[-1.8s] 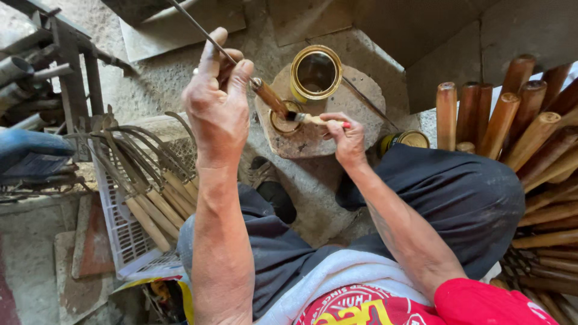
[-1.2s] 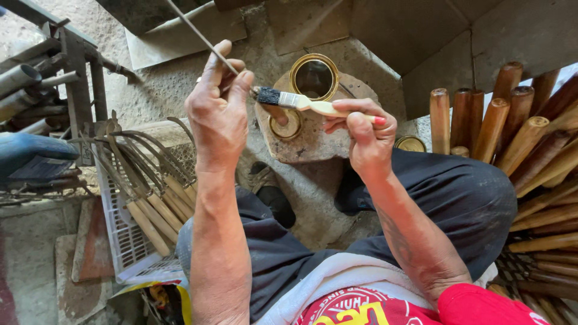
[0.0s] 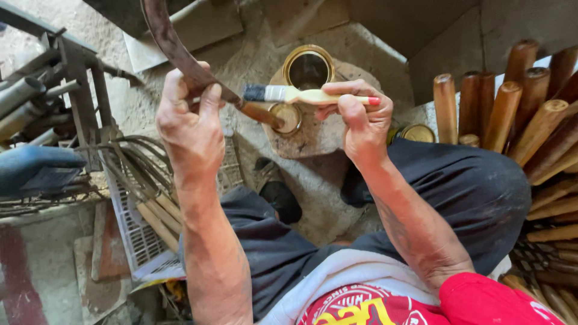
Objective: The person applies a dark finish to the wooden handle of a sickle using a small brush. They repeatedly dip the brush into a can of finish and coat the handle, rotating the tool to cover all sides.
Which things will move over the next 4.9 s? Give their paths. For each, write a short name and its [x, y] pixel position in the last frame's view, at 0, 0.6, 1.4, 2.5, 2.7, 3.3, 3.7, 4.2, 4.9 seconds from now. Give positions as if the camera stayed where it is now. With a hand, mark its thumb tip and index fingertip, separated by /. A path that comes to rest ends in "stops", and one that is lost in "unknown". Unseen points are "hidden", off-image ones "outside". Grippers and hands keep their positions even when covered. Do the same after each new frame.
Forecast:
sickle with wooden handle: [197, 74] [173, 79] [172, 74] [184, 84] [191, 84] [233, 72] [235, 66] [238, 54] [204, 74]
small paintbrush with red tip: [309, 96] [308, 122] [307, 121] [310, 123] [308, 123] [308, 118] [314, 102] [334, 101] [313, 108]
left hand: [217, 87]/[205, 68] [187, 82]/[178, 76] [189, 81]/[174, 75] [202, 86]/[192, 76] [205, 91]/[198, 74] [252, 87]/[241, 64] [264, 89]/[246, 61] [268, 81]/[252, 62] [244, 78]/[238, 76]
right hand: [344, 98]/[329, 90] [326, 117]/[317, 114] [319, 121]/[311, 117] [325, 115]/[315, 112] [320, 118]/[312, 116] [317, 116]/[309, 113] [345, 103]/[331, 97] [366, 99]/[354, 90] [340, 106]/[330, 101]

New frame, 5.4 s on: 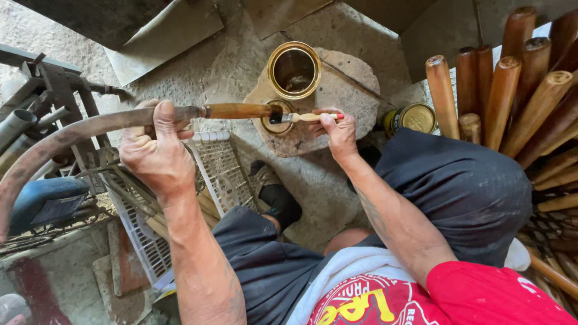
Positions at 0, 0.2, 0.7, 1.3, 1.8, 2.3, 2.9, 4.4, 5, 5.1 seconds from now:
sickle with wooden handle: [144, 116] [137, 115] [138, 111] [157, 101] [158, 100] [172, 98] [139, 113] [145, 104] [152, 95] [159, 94]
small paintbrush with red tip: [305, 117] [311, 119] [306, 116] [273, 109] [284, 108] [281, 106] [304, 114] [267, 116] [265, 111] [274, 96]
left hand: [167, 102]/[163, 100] [158, 104]/[157, 103] [160, 101]/[166, 106] [183, 95]/[185, 98] [186, 91]/[184, 93] [202, 86]/[192, 86] [159, 103]/[162, 107] [168, 94]/[161, 96] [181, 89]/[170, 86] [183, 87]/[173, 84]
right hand: [322, 111]/[313, 107] [325, 111]/[318, 108] [320, 113]/[313, 109] [294, 103]/[283, 98] [317, 101]/[303, 95] [320, 99]/[306, 91] [322, 109]/[314, 104] [292, 110]/[280, 106] [308, 101]/[294, 96] [309, 92]/[296, 85]

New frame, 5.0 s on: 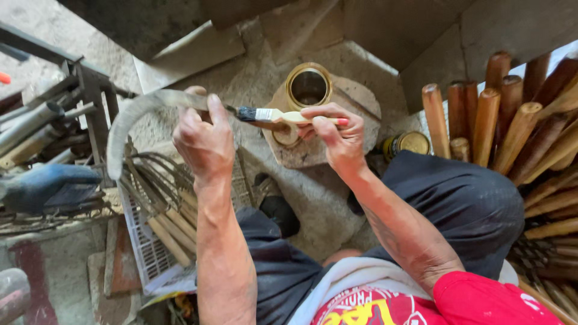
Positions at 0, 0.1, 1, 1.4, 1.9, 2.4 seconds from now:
sickle with wooden handle: [188, 99] [194, 99] [193, 101] [206, 91] [213, 83] [240, 108]
small paintbrush with red tip: [291, 116] [300, 104] [316, 132] [325, 80] [319, 90] [323, 90]
left hand: [213, 98]/[204, 94] [216, 96]/[208, 92] [219, 98]/[216, 98] [231, 92]/[224, 91] [239, 90]/[233, 90] [266, 116]/[260, 110]
right hand: [322, 118]/[310, 113] [324, 110]/[313, 104] [333, 129]/[325, 126] [337, 70]/[330, 71] [333, 72]/[332, 64] [295, 123]/[278, 137]

